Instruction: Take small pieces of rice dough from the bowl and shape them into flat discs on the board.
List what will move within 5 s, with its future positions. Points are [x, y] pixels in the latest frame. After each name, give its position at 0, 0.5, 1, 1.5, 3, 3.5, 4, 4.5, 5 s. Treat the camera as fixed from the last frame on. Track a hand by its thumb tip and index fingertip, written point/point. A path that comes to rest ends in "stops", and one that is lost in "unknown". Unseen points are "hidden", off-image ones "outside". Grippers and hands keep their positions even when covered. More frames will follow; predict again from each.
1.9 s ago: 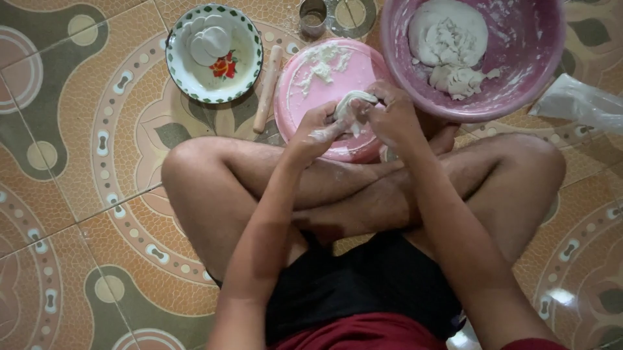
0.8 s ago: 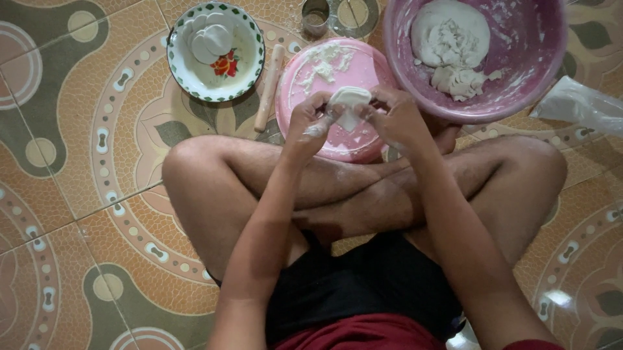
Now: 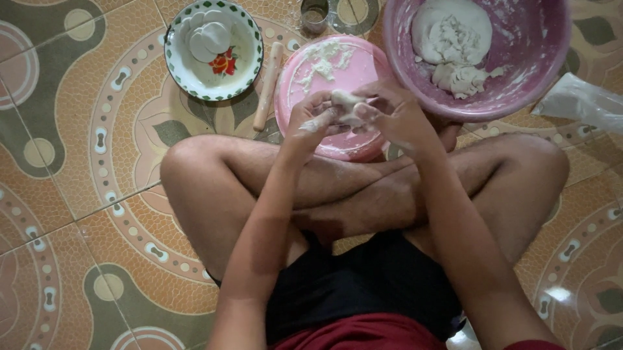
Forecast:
small white dough piece: [349, 104] [352, 105] [349, 101] [337, 95] [345, 108] [348, 107] [355, 104] [338, 108] [344, 102]
left hand: [342, 107]/[340, 95] [346, 103]/[344, 95] [347, 102]/[347, 101] [349, 105]/[340, 102] [342, 102]/[341, 95] [344, 99]/[343, 91] [356, 109]/[354, 108] [335, 108]/[334, 104] [339, 103]/[334, 95]
right hand: [357, 109]/[354, 92] [355, 112]/[362, 79] [353, 100]/[354, 104] [354, 94]/[346, 112] [356, 108]/[352, 99] [353, 103]/[355, 99] [360, 91]/[360, 95] [348, 100]/[345, 100] [354, 101]/[349, 99]

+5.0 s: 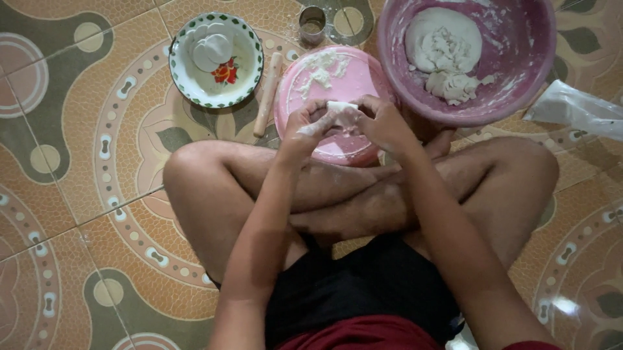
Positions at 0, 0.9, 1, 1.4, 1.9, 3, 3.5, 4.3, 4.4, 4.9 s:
left hand: [338, 111]/[333, 103] [339, 105]/[335, 98] [341, 109]/[337, 101] [340, 108]/[337, 99] [342, 109]/[339, 101] [342, 108]/[332, 88] [351, 114]/[343, 103] [345, 113]/[344, 105] [348, 107]/[345, 96] [347, 114]/[344, 105]
right hand: [352, 109]/[348, 107] [349, 107]/[349, 105] [355, 102]/[354, 103] [342, 113]/[349, 96] [351, 116]/[353, 108] [349, 114]/[352, 117] [360, 105]/[356, 110] [355, 113]/[354, 113] [356, 113]/[357, 116] [358, 108]/[356, 106]

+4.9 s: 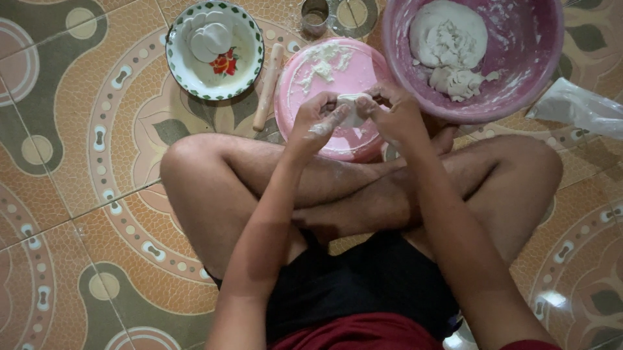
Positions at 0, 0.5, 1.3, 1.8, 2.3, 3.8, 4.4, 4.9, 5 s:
left hand: [350, 108]/[346, 98] [349, 109]/[346, 99] [330, 103]/[340, 99] [341, 98]/[342, 102] [343, 97]/[339, 93] [355, 109]/[351, 107] [349, 119]/[346, 114] [350, 117]/[348, 117] [352, 119]/[348, 121]
right hand: [361, 102]/[359, 100] [360, 99]/[359, 85] [353, 115]/[358, 101] [359, 105]/[361, 102] [355, 98]/[356, 105] [354, 96]/[353, 105] [350, 100]/[353, 92] [349, 103]/[352, 103] [346, 105]/[346, 101]

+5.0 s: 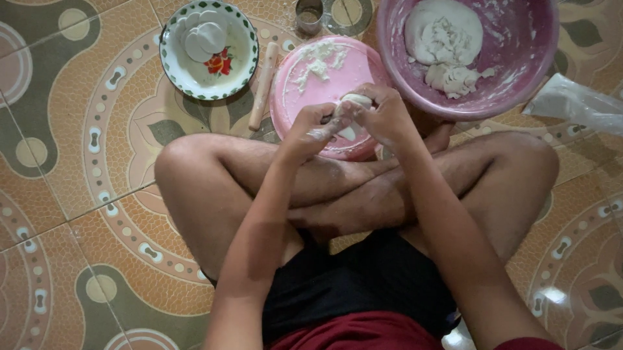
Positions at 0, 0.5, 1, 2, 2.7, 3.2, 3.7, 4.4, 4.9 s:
small white dough piece: [353, 104] [353, 102] [346, 98] [342, 103] [338, 90] [343, 97] [342, 109] [351, 98] [349, 103]
left hand: [349, 118]/[344, 121] [348, 112]/[345, 107] [341, 101]/[338, 99] [332, 88]/[330, 85] [342, 103]/[338, 101] [337, 101]/[334, 91] [339, 101]/[335, 90] [348, 110]/[345, 102] [343, 107]/[341, 101]
right hand: [343, 105]/[343, 101] [356, 105]/[356, 105] [354, 102]/[356, 83] [343, 104]/[346, 109] [348, 89]/[345, 99] [343, 97]/[345, 99] [342, 101]/[342, 95] [357, 89]/[358, 90] [352, 95]/[350, 92]

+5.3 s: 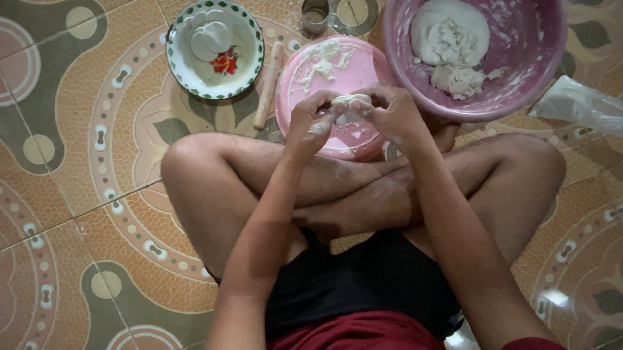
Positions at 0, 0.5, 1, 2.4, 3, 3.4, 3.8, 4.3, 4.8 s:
small white dough piece: [350, 106] [346, 107] [350, 99] [351, 107] [349, 107] [345, 105] [347, 102] [353, 93] [346, 93]
left hand: [346, 103]/[343, 97] [340, 95]/[341, 92] [354, 104]/[347, 92] [344, 104]/[342, 97] [344, 97]/[344, 86] [339, 94]/[337, 85] [344, 102]/[341, 86] [351, 107]/[349, 99] [343, 106]/[340, 96]
right hand: [354, 102]/[354, 95] [353, 105]/[355, 103] [357, 94]/[356, 95] [352, 102]/[355, 100] [356, 106]/[356, 104] [357, 103]/[357, 105] [358, 100]/[361, 102] [366, 92]/[365, 93] [349, 105]/[349, 95]

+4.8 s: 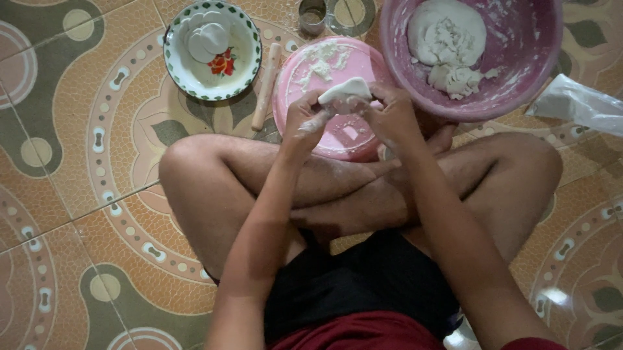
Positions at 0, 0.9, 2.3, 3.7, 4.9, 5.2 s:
small white dough piece: [347, 92] [348, 105] [344, 102] [343, 101] [351, 105] [346, 105]
right hand: [349, 104]/[350, 94] [352, 108]/[353, 97] [358, 109]/[357, 102] [359, 103]/[360, 99] [359, 96]/[358, 94] [364, 108]/[362, 105]

